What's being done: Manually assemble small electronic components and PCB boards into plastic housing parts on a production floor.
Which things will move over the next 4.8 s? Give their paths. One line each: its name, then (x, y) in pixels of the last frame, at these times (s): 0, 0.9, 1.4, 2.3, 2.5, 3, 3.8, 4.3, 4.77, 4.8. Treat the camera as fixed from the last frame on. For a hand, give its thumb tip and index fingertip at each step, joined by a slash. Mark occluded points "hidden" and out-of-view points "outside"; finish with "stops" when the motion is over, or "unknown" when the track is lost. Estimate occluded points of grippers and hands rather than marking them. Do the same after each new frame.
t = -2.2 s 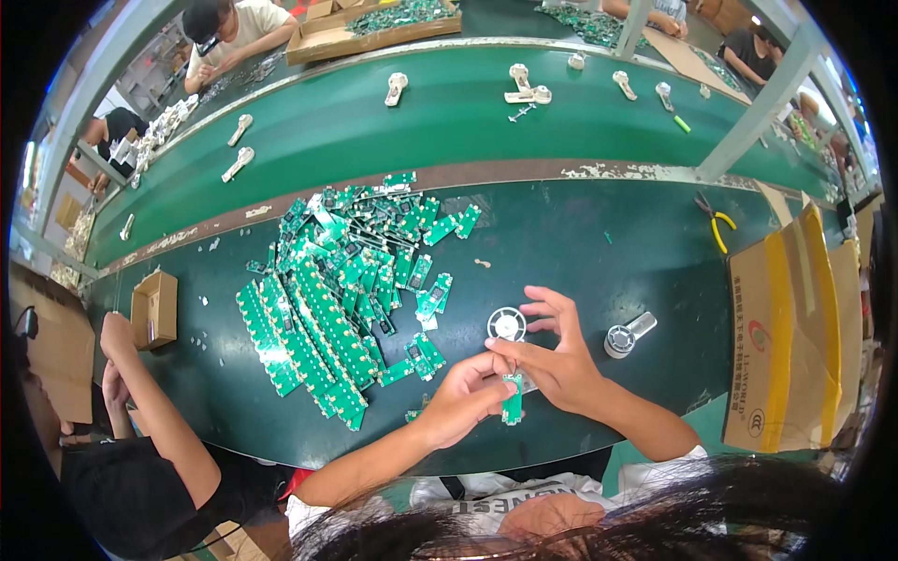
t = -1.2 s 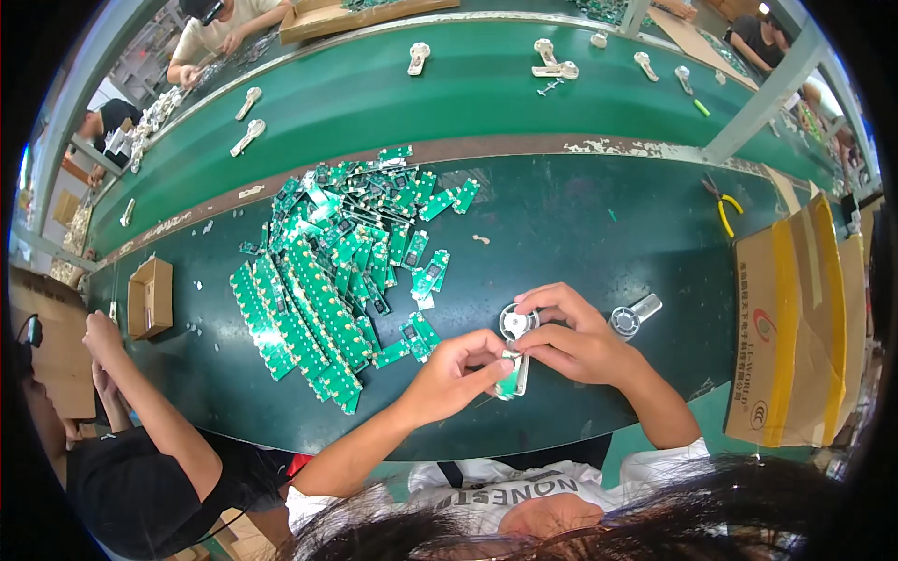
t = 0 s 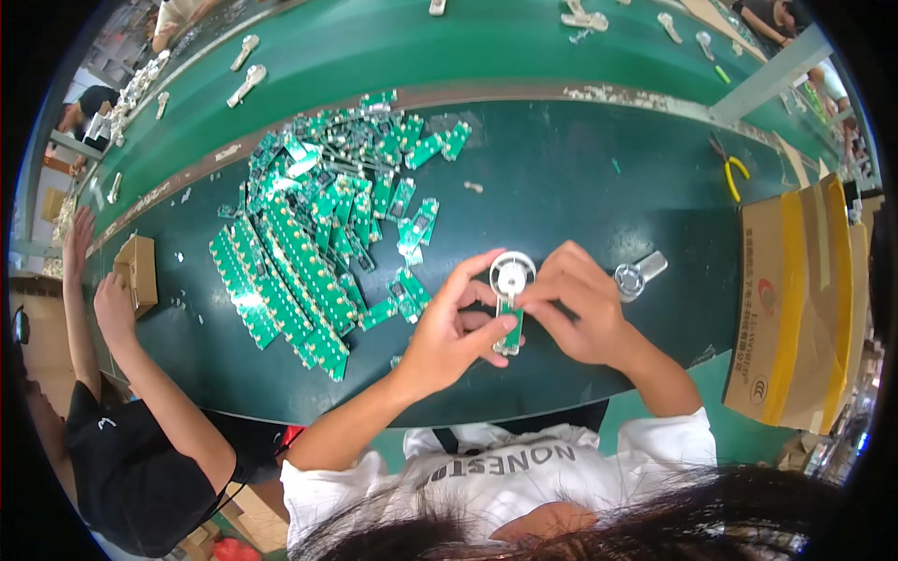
white plastic fan housing: (511, 288) (491, 276) (481, 264) (516, 278) (502, 282) (504, 288) (491, 296) (487, 296) (494, 284) (493, 281)
small green circuit board: (511, 328) (513, 305) (535, 322) (517, 320) (505, 318) (501, 317) (509, 334) (504, 329) (503, 319) (502, 317)
left hand: (510, 321)/(500, 256) (491, 306)/(468, 250) (479, 297)/(451, 235) (504, 322)/(493, 264) (503, 317)/(486, 270) (506, 319)/(486, 281) (508, 327)/(476, 286) (505, 323)/(470, 281) (493, 306)/(480, 276) (492, 304)/(479, 273)
right hand: (527, 306)/(524, 296) (530, 291)/(530, 280) (525, 300)/(517, 289) (524, 299)/(532, 289) (520, 309)/(526, 297) (535, 314)/(527, 293) (510, 323)/(512, 319) (508, 312)/(514, 303) (512, 303)/(515, 295) (513, 301)/(515, 292)

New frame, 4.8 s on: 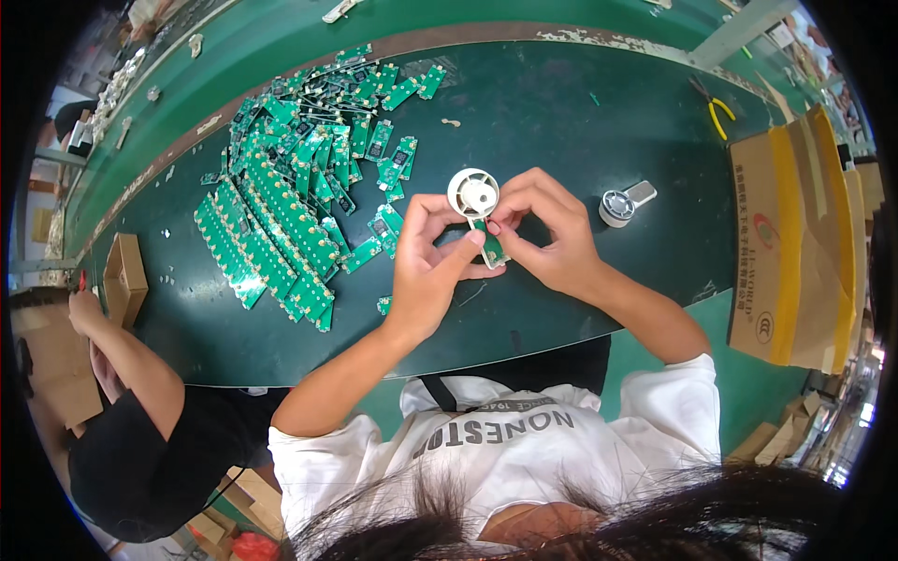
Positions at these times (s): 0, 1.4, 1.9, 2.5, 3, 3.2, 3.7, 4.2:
white plastic fan housing: (476, 209) (462, 197) (471, 195) (476, 205) stops
small green circuit board: (488, 245) (473, 226) (482, 234) stops
left hand: (477, 232)/(461, 202) (459, 218)/(447, 186) (467, 220)/(454, 182) (468, 232)/(454, 192) (462, 235)/(449, 193) (462, 232)/(452, 195) (462, 233)/(455, 198) (470, 233)/(463, 201)
right hand: (498, 229)/(499, 217) (492, 243)/(486, 239) (502, 229)/(499, 219) (499, 260)/(492, 255) (504, 258)/(490, 251) (504, 255)/(496, 243) (511, 241)/(503, 223) (511, 268)/(501, 255)

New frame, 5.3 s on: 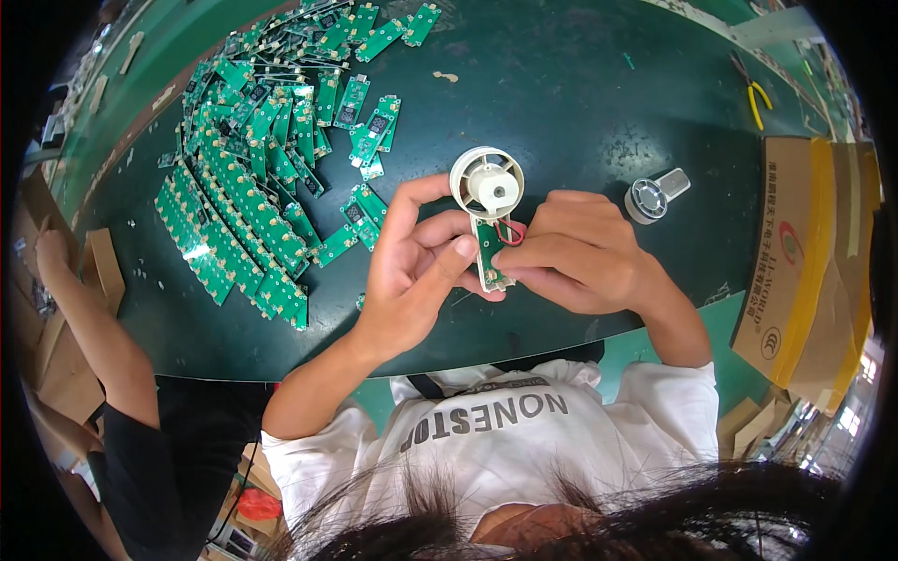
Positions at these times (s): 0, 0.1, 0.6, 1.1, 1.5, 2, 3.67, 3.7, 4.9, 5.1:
white plastic fan housing: (488, 205) (488, 205) (491, 206) (498, 208) (491, 213) (467, 204) hidden hidden hidden hidden
white plastic fan housing: hidden hidden hidden hidden hidden hidden (678, 34) (693, 61) (575, 202) (574, 197)
small green circuit board: hidden hidden hidden hidden hidden hidden hidden hidden (467, 260) (471, 227)
left hand: (468, 234)/(457, 178) (468, 238)/(458, 180) (473, 239)/(459, 181) (476, 242)/(472, 189) (482, 251)/(462, 189) (482, 250)/(448, 186) (393, 233)/(392, 210) (392, 228)/(386, 214) (488, 254)/(485, 241) (485, 251)/(480, 245)
right hand: (509, 269)/(510, 261) (510, 265)/(507, 257) (505, 246)/(512, 223) (514, 245)/(511, 226) (509, 249)/(495, 223) (498, 248)/(499, 235) (709, 25)/outside (729, 58)/(707, 12) (521, 237)/(485, 240) (505, 246)/(512, 228)

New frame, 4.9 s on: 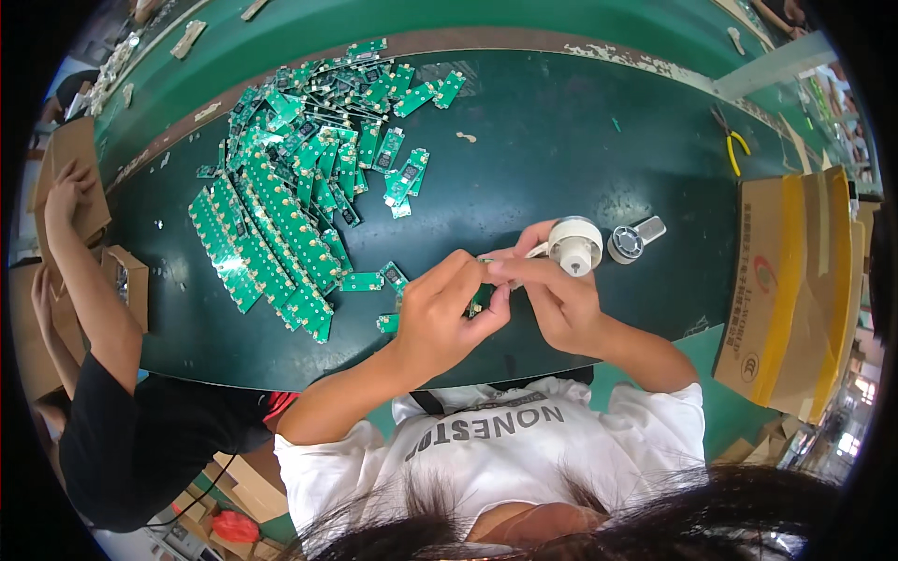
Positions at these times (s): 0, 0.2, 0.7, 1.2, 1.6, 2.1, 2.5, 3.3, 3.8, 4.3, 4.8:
white plastic fan housing: (568, 247) (568, 244) (553, 234) (552, 239) (554, 239) (553, 237) (539, 236) (547, 233) (553, 233) (540, 239) (559, 235)
small green circuit board: (480, 292) (485, 265) (484, 260) (496, 274) (500, 267) (503, 269) (500, 273) (510, 268) (519, 267) (516, 290) (512, 315)
left hand: (497, 288)/(496, 276) (494, 286)/(492, 280) (489, 284)/(498, 271) (496, 282)/(489, 270) (494, 281)/(484, 274) (500, 284)/(491, 286) (503, 287)/(492, 284) (511, 280)/(496, 283) (517, 283)/(505, 278) (515, 286)/(505, 288) (521, 300)/(509, 305)
right hand: (524, 275)/(497, 273) (510, 282)/(517, 267) (519, 277)/(521, 268) (507, 287)/(509, 279) (508, 286)/(512, 282) (510, 285)/(517, 284) (507, 284)/(517, 285) (520, 274)/(523, 273) (525, 273)/(532, 273) (523, 274)/(532, 273) (536, 263)/(511, 243)

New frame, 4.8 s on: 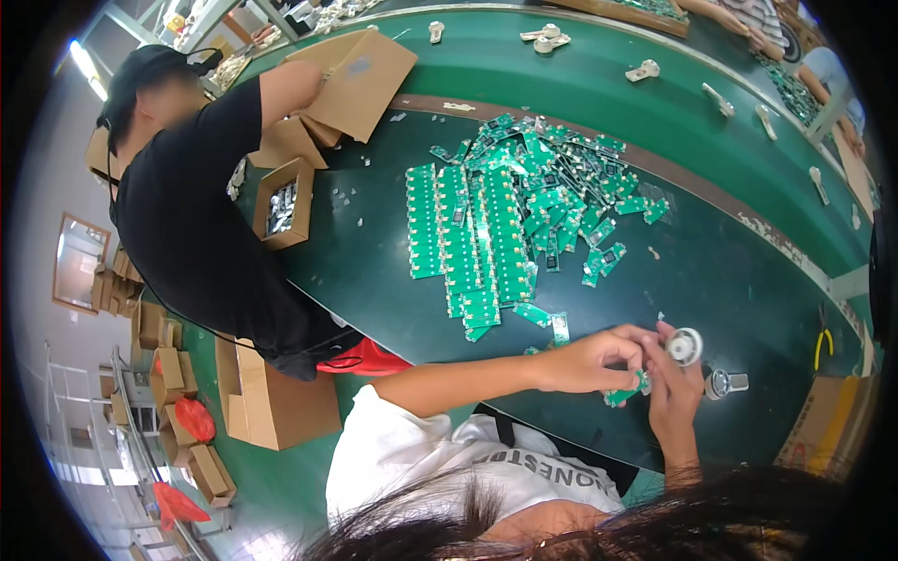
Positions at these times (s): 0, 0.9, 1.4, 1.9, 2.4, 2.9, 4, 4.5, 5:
white plastic fan housing: (681, 349) (645, 354) (646, 358) (642, 360) (640, 363) (636, 365) (788, 149) stops
left hand: (638, 382)/(628, 382) (630, 372)/(626, 374) (630, 376)/(624, 375) (632, 375)/(628, 367) (632, 380)/(630, 371) (624, 380)/(617, 371) (565, 360)/(689, 342) unknown
right hand: (653, 364)/(648, 340) (644, 374)/(649, 365) (643, 376)/(649, 367) (641, 379)/(648, 369) (646, 375)/(659, 371) (623, 388)/(628, 389) (734, 142)/(730, 126) unknown

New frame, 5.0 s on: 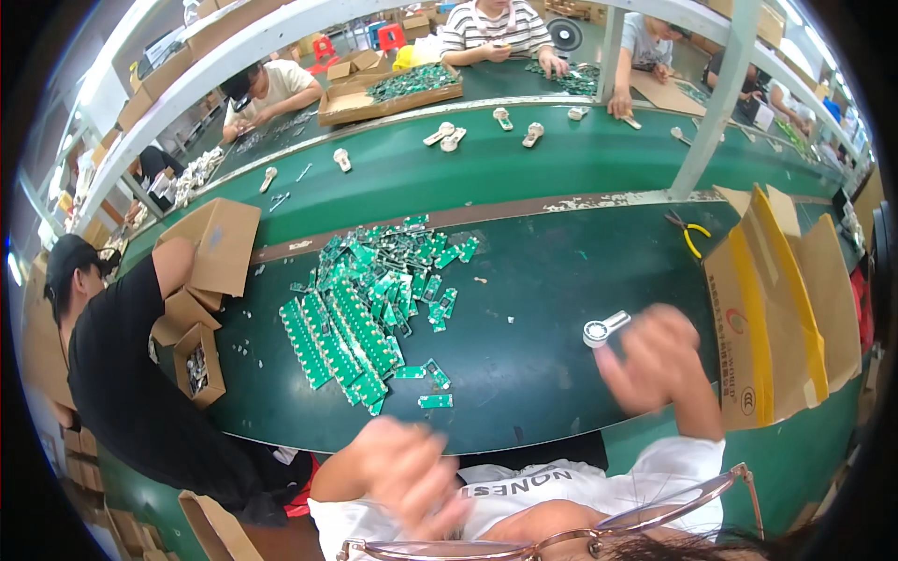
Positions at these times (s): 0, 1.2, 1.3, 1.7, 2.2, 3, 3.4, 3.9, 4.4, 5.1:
white plastic fan housing: (603, 330) (557, 323) (553, 330) (549, 342) (547, 338) (561, 348) (549, 328) (541, 331) stops
small green circuit board: (443, 306) (443, 306) (443, 306) (443, 306) (443, 306) (443, 306) (446, 301) (506, 343) (510, 354) (512, 351)
left hand: (459, 478)/(459, 476) (529, 365)/(524, 350) (526, 365)/(520, 352) (516, 359)/(508, 354) (505, 367)/(494, 338) (510, 370)/(507, 367) (456, 326)/(450, 313) (505, 349)/(496, 341) (509, 361)/(501, 359) (508, 362)/(505, 356)
right hand: (620, 363)/(618, 352) (547, 326)/(555, 292) (543, 332)/(551, 298) (531, 352)/(525, 344) (513, 360)/(509, 344) (517, 372)/(516, 363) (521, 358)/(525, 355) (522, 350)/(526, 350) (518, 357)/(523, 356) (518, 353)/(521, 356)

